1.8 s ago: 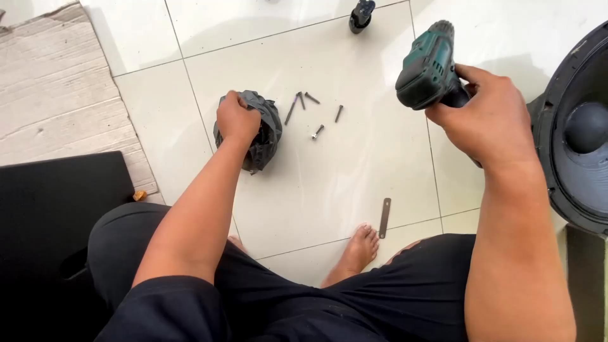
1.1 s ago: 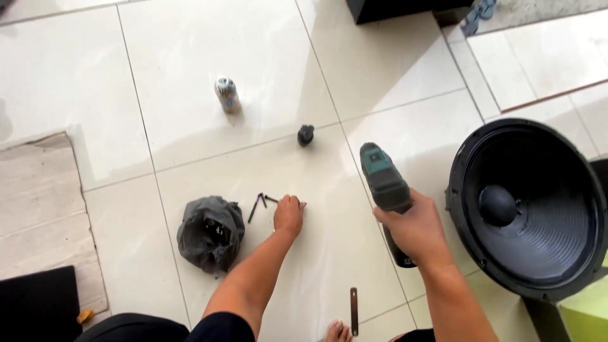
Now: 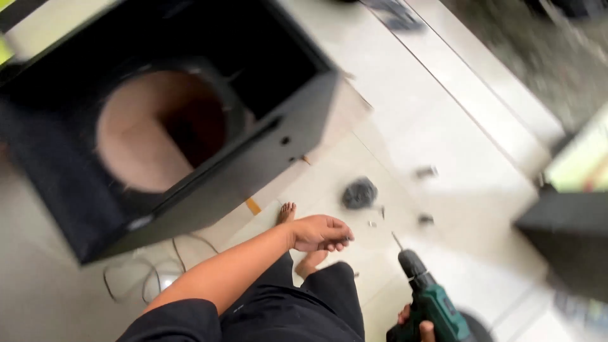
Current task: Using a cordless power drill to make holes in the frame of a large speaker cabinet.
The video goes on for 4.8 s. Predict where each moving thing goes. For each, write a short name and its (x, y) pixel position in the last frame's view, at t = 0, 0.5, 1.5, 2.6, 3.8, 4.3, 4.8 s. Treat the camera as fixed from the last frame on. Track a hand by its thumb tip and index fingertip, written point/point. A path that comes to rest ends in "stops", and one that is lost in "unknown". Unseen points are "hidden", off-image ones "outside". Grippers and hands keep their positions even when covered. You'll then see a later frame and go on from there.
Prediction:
green cordless drill: (435, 304) outside outside outside outside outside outside
small dark bolt: (348, 237) hidden hidden hidden outside outside outside
left hand: (348, 232)/(352, 240) outside outside outside outside outside outside
right hand: (422, 304)/(417, 283) outside outside outside outside outside outside

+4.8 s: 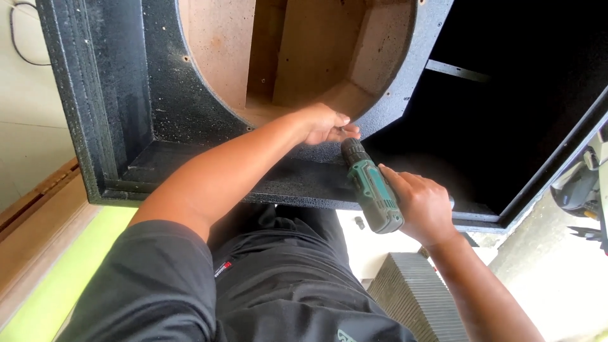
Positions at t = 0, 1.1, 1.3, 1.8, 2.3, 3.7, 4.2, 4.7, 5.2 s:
green cordless drill: (371, 190) (356, 194) (358, 194) (356, 193) (359, 194) (356, 194) (355, 192) stops
small dark bolt: (340, 129) (319, 150) (317, 151) (317, 150) hidden hidden hidden hidden hidden
left hand: (347, 118)/(348, 119) (330, 137)/(336, 146) (329, 139)/(334, 147) (329, 138)/(330, 144) (318, 107)/(317, 110) (328, 131)/(328, 127) stops
right hand: (386, 205)/(384, 169) (382, 191)/(374, 173) (381, 197)/(375, 173) (383, 194)/(378, 179) (384, 195)/(379, 178) (384, 185)/(377, 177) (381, 181)/(377, 179) (380, 182)/(377, 178) (379, 186)/(373, 178)

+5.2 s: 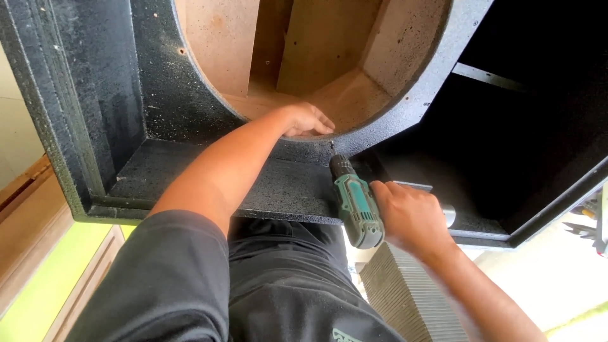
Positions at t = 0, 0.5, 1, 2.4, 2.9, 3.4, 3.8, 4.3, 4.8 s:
left hand: (330, 130)/(330, 123) (329, 131)/(329, 125) (330, 131)/(330, 124) (324, 153)/(330, 130) stops
right hand: (382, 205)/(376, 194) (385, 201)/(377, 186) (385, 205)/(377, 191) (383, 198)/(380, 191) (382, 197)/(380, 189) (383, 196)/(380, 185) (384, 195)/(381, 183) stops

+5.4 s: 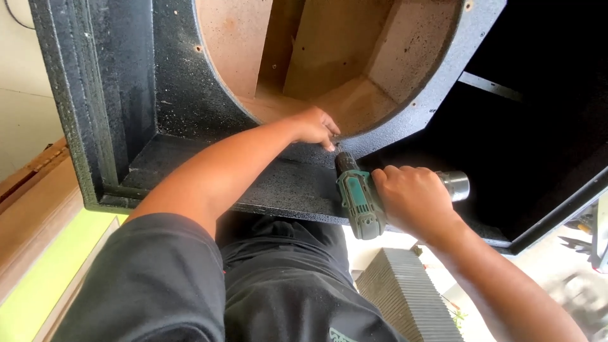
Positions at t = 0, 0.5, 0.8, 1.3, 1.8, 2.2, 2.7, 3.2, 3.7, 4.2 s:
green cordless drill: (361, 198) (359, 195) (365, 196) (355, 195) (356, 196) (356, 196) (357, 197) (362, 194) (363, 200) (354, 183)
left hand: (332, 152)/(337, 133) (332, 151)/(337, 134) (330, 151)/(335, 134) (329, 151)/(335, 126) (329, 151)/(337, 134) (329, 153)/(336, 135) (330, 152)/(336, 134) (329, 151)/(335, 131) (347, 139)/(353, 123) (392, 227)/(388, 219)
right hand: (387, 187)/(385, 181) (388, 180)/(384, 174) (388, 196)/(381, 185) (386, 187)/(381, 183) (385, 189)/(380, 183) (387, 186)/(383, 182) (387, 187)/(383, 180) (383, 199)/(377, 183) (383, 202)/(377, 187) (383, 212)/(377, 183)

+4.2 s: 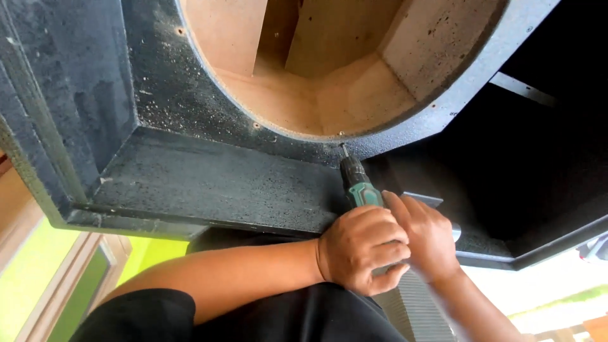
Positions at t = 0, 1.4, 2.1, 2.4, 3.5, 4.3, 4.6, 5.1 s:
green cordless drill: (365, 198) (367, 209) (367, 214) (369, 211) (370, 208) (329, 200) (321, 195) (322, 201)
left hand: (405, 259)/(403, 253) (348, 129)/(342, 124) (347, 130)/(330, 120) (347, 130)/(329, 118) (348, 132)/(345, 132) (302, 142)/(308, 137) (296, 144)/(302, 133) (289, 139)/(301, 128)
right hand: (391, 225)/(388, 194) (388, 217)/(383, 193) (401, 209)/(387, 191) (396, 211)/(389, 196) (392, 222)/(390, 176) (354, 203)/(359, 194) (345, 205)/(346, 206) (346, 203)/(347, 196)

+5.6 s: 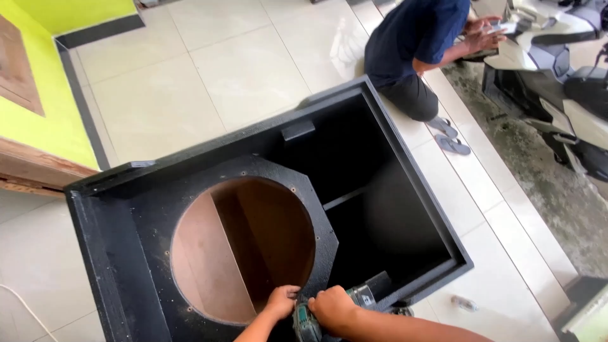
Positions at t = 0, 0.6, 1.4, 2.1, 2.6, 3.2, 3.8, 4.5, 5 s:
green cordless drill: (306, 321) (309, 316) (295, 296) (292, 299) (307, 308) (307, 309) (317, 306) stops
left hand: (296, 304)/(299, 290) (292, 306)/(302, 293) (289, 286)/(296, 290) (286, 274)/(287, 279) (296, 274)/(298, 268) (304, 290)/(302, 270) (304, 288)/(305, 272) stops
right hand: (326, 316)/(323, 307) (332, 313)/(329, 309) (324, 290)/(319, 289) (314, 292)/(303, 289) (325, 319)/(319, 291) (319, 325)/(316, 290) (334, 308)/(325, 293) (331, 301)/(323, 292) (332, 296)/(326, 290)

